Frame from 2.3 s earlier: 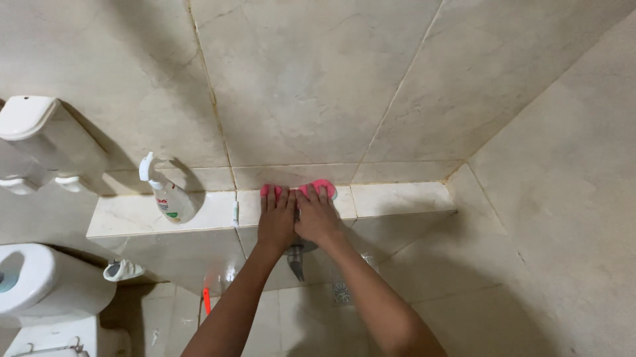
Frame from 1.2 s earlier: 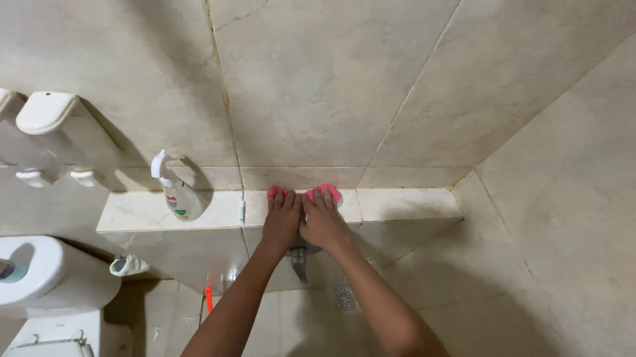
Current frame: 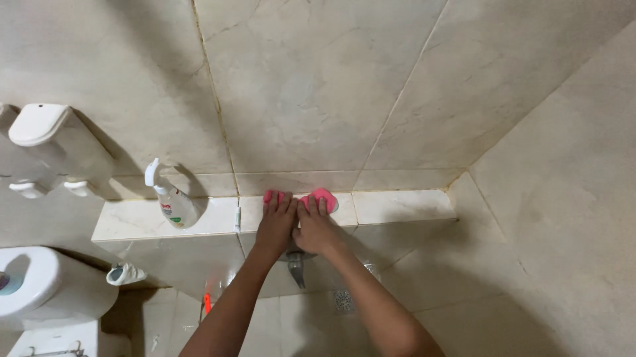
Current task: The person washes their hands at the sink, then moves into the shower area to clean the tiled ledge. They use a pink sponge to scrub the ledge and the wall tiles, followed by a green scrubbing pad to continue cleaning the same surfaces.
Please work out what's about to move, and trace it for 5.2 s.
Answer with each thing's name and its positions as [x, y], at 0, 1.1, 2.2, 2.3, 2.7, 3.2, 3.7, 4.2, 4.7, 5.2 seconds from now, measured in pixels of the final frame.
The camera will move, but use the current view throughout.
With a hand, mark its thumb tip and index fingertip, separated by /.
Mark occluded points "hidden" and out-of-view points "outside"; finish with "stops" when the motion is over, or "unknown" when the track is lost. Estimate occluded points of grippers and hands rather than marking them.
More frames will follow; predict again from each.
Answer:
right hand: [295, 231]/[301, 200] [299, 216]/[308, 199] [299, 222]/[301, 196] [299, 221]/[301, 193] [298, 215]/[305, 189] [321, 201]/[315, 190] [306, 226]/[305, 192] [305, 234]/[302, 194] [303, 245]/[302, 205] [298, 233]/[303, 193]

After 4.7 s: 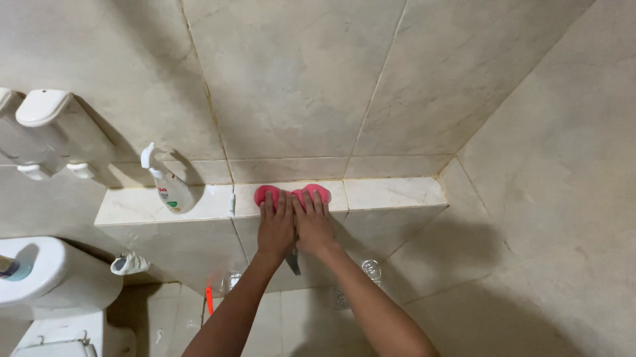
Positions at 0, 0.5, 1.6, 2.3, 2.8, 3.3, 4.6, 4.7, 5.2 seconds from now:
left hand: [295, 219]/[289, 195] [292, 202]/[290, 185] [292, 199]/[293, 183] [288, 214]/[290, 194] [290, 207]/[295, 186] [288, 215]/[290, 192] [292, 205]/[290, 188] [292, 209]/[290, 192] [290, 211]/[293, 185]
right hand: [297, 234]/[296, 195] [293, 223]/[297, 184] [290, 223]/[299, 183] [295, 236]/[299, 195] [294, 223]/[299, 183] [295, 234]/[298, 193] [293, 232]/[298, 190] [293, 235]/[298, 192] [291, 228]/[298, 185]

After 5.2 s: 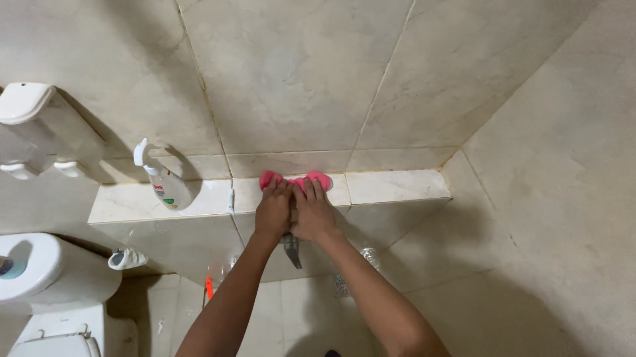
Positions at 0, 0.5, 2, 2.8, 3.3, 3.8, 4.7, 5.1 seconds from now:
pink sponge: [296, 182] [295, 183] [294, 191] [295, 178] [297, 190] [298, 194] [302, 187] [302, 198]
left hand: [289, 209]/[291, 183] [290, 196]/[291, 184] [285, 212]/[288, 195] [288, 194]/[293, 180] [289, 211]/[293, 193] [292, 213]/[297, 200] [296, 211]/[298, 193] [297, 213]/[299, 202]
right hand: [290, 227]/[296, 183] [293, 221]/[296, 183] [294, 235]/[296, 192] [292, 222]/[298, 178] [296, 237]/[298, 192] [298, 240]/[299, 198] [302, 231]/[304, 191] [308, 238]/[307, 202]

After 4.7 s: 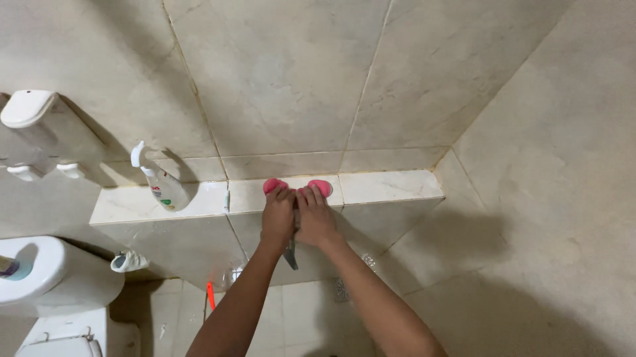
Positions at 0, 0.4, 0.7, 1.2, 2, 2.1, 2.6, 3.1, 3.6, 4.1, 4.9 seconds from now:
pink sponge: [297, 188] [298, 198] [300, 191] [302, 179] [302, 187] [302, 184] [305, 181] [310, 188] [318, 187] [318, 180] [322, 188]
left hand: [292, 212]/[294, 194] [292, 213]/[295, 203] [295, 202]/[298, 194] [298, 187]/[299, 181] [297, 202]/[299, 192] [297, 199]/[300, 191] [300, 187]/[301, 184] [304, 203]/[308, 196] [312, 198]/[315, 193] [314, 187]/[317, 183] [316, 201]/[319, 194]
right hand: [298, 231]/[299, 192] [304, 238]/[302, 203] [304, 230]/[303, 191] [301, 214]/[305, 177] [306, 232]/[306, 190] [305, 228]/[305, 187] [304, 211]/[307, 180] [310, 231]/[313, 193] [315, 224]/[321, 186] [316, 216]/[322, 179] [316, 230]/[324, 190]

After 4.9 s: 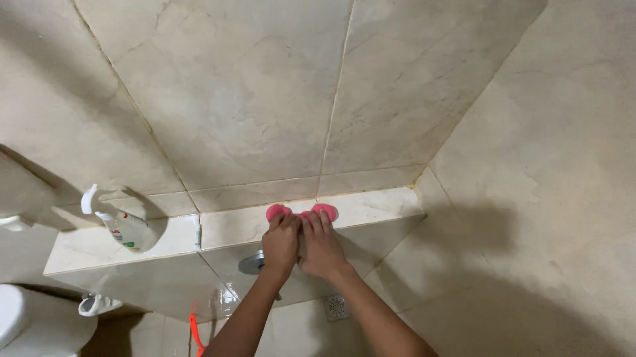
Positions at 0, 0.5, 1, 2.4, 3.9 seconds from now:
pink sponge: [302, 214] [304, 200] [307, 213] [318, 213] [321, 207]
left hand: [296, 229]/[300, 220] [301, 209]/[303, 206] [302, 229]/[303, 220] [314, 226]/[315, 219] [317, 221]/[318, 214]
right hand: [299, 258]/[305, 217] [298, 232]/[301, 201] [304, 258]/[309, 215] [321, 257]/[322, 217] [321, 252]/[327, 210]

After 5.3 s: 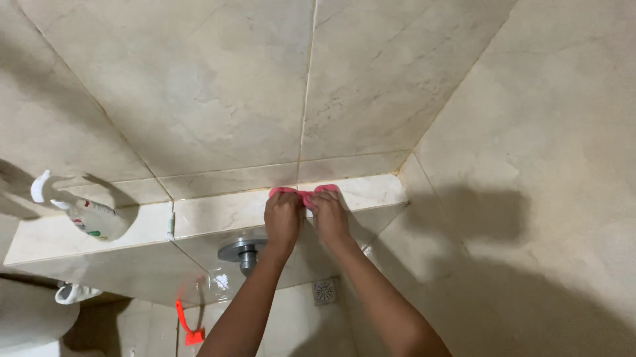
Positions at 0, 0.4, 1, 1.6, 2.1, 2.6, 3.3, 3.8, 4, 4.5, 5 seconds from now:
pink sponge: [304, 196] [305, 201] [304, 187] [302, 193] [277, 190] [276, 187] [260, 209] [264, 193] [265, 193] [263, 201] [263, 192]
left hand: [298, 205]/[299, 200] [299, 211]/[299, 204] [299, 194]/[299, 188] [297, 206]/[296, 204] [269, 197]/[266, 189] [268, 191]/[268, 187] [253, 235]/[248, 211] [260, 214]/[256, 196] [258, 211]/[255, 194] [257, 232]/[253, 213] [253, 210]/[254, 198]
right hand: [311, 204]/[307, 198] [310, 210]/[309, 205] [312, 189]/[310, 186] [310, 203]/[311, 199] [286, 196]/[286, 192] [287, 188]/[285, 186] [262, 237]/[259, 207] [264, 220]/[263, 192] [263, 218]/[264, 192] [262, 235]/[265, 206] [265, 205]/[261, 197]

